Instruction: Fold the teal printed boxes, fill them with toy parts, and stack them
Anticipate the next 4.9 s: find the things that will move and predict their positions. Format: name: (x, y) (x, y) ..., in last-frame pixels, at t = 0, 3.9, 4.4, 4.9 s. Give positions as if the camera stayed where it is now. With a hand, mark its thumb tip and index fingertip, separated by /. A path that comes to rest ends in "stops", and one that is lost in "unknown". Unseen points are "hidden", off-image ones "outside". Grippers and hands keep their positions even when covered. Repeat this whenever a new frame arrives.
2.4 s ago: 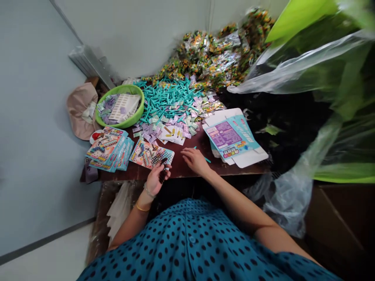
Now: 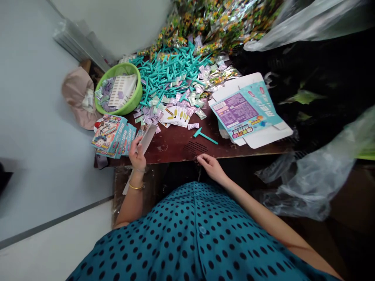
black perforated plate: (196, 151) (190, 140) (200, 139) (198, 137)
left hand: (142, 143)/(144, 138) (186, 140)/(190, 140) (156, 146)/(155, 138) (134, 145)/(139, 137)
right hand: (197, 156)/(198, 161) (190, 150)/(191, 153) (198, 143)/(201, 146) (197, 145)/(199, 147)

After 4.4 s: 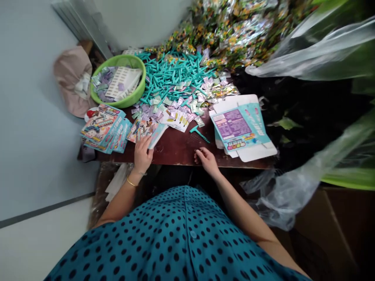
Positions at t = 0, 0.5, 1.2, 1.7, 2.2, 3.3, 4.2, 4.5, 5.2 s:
black perforated plate: (197, 146) (197, 144) (161, 141) (186, 153) (191, 141) (190, 144) stops
teal T-shaped toy tool: (199, 133) (199, 133) (199, 133) (199, 133) (199, 133) (199, 133) (185, 145) (192, 142) (199, 143)
small purple packet: hidden hidden hidden hidden hidden (183, 162) (174, 151) (174, 157) (192, 164)
left hand: (154, 147)/(154, 138) (133, 142)/(138, 135) (162, 143)/(168, 145) (190, 155)/(188, 156) (185, 154)/(193, 162) (187, 161)/(188, 163) (180, 158)/(179, 148) (178, 154)/(179, 157) (137, 143)/(141, 137)
right hand: (196, 150)/(197, 152) (195, 152)/(195, 153) (191, 137)/(189, 135) (191, 115)/(187, 113) (194, 142)/(188, 138) (189, 149)/(190, 140) (190, 153)/(185, 146) (190, 148)/(188, 143) (192, 158)/(193, 161)

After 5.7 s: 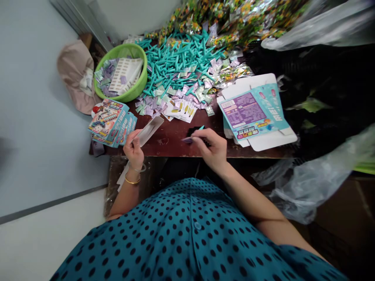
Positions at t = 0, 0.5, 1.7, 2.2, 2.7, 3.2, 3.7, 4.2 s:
teal printed box: (148, 131) (156, 134) (153, 130) (153, 130) (153, 130) (152, 127) (165, 130) (164, 131)
black perforated plate: (193, 133) (193, 133) (184, 131) (174, 127) (186, 137) (180, 141) (188, 146) (187, 143)
teal T-shaped toy tool: (201, 129) (203, 132) (192, 130) hidden hidden hidden hidden hidden
clear bag of colorful toy parts: hidden hidden (226, 71) (180, 121) (193, 136) (182, 139) (184, 144) (184, 139)
left hand: (137, 137)/(142, 132) (166, 149)/(167, 143) (191, 130)/(189, 131) (186, 123)/(189, 126) (200, 148)/(201, 143) (162, 136)/(161, 126) (172, 144)/(175, 133) (168, 143)/(170, 135)
right hand: (187, 139)/(185, 138) (206, 140)/(207, 131) (219, 72)/(227, 63) (191, 141)/(183, 136) (197, 147)/(194, 143) (185, 146)/(185, 140) (183, 148)/(180, 142) (186, 137)/(183, 132)

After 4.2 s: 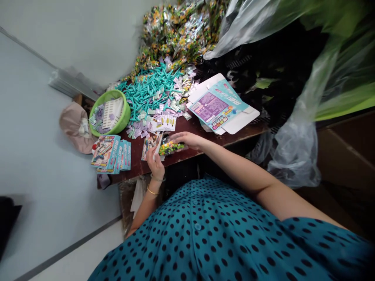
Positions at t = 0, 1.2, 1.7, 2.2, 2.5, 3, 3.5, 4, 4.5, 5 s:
teal printed box: (152, 146) (170, 138) (166, 138) (171, 137) (171, 141) (171, 144) (171, 145) (142, 140) (97, 152) (95, 151)
left hand: (157, 154)/(159, 147) (149, 136)/(160, 129) unknown
right hand: (171, 144)/(168, 141) (180, 130)/(178, 125) (178, 126)/(171, 119) (186, 129)/(176, 126) (175, 133)/(168, 133) (178, 140)/(171, 136) (181, 138)/(173, 137) (202, 148)/(196, 138) (196, 161)/(190, 156) (211, 129)/(216, 116)

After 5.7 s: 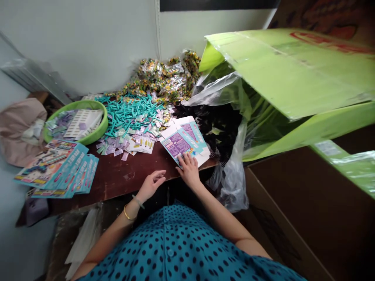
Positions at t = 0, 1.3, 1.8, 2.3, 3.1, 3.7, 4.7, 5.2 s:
teal printed box: (184, 143) (156, 162) (170, 170) (152, 187) (153, 191) (151, 195) (135, 169) (137, 172)
left hand: (165, 177)/(167, 171) (151, 171)/(152, 165) unknown
right hand: (177, 166)/(177, 157) (168, 179)/(181, 151) (176, 173)/(179, 156) (162, 165)/(160, 168) (152, 170)/(149, 169) (154, 186)/(147, 178) (144, 173)/(142, 165) (157, 152)/(158, 144)

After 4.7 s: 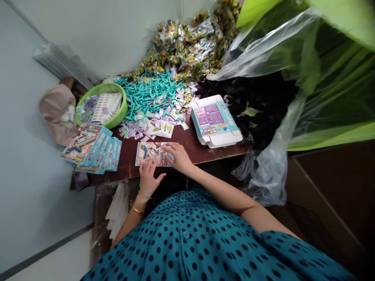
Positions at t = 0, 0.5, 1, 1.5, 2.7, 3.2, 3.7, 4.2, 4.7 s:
teal printed box: (155, 154) (157, 157) (144, 156) (153, 160) (134, 156) (138, 155) (139, 160) stops
small white packet: (185, 126) (181, 125) (183, 155) (183, 167) hidden hidden hidden hidden hidden
white card with yellow pictures: (166, 130) (166, 130) (166, 130) (166, 130) (166, 130) (164, 130) (167, 145) (164, 145) (167, 160)
left hand: (164, 171)/(159, 160) (169, 169)/(169, 160) (130, 163)/(134, 158) (141, 165)/(146, 161) (125, 169)/(129, 161) (129, 163)/(134, 158) (127, 166)/(133, 161) (127, 168)/(134, 162) (126, 170)/(136, 162)
right hand: (164, 158)/(161, 150) (176, 137)/(178, 128) (186, 168)/(183, 158) (184, 164)/(181, 165) (155, 138)/(149, 134) (160, 139)/(157, 135) (169, 149)/(166, 150) (170, 150)/(166, 149) (172, 156)/(166, 155)

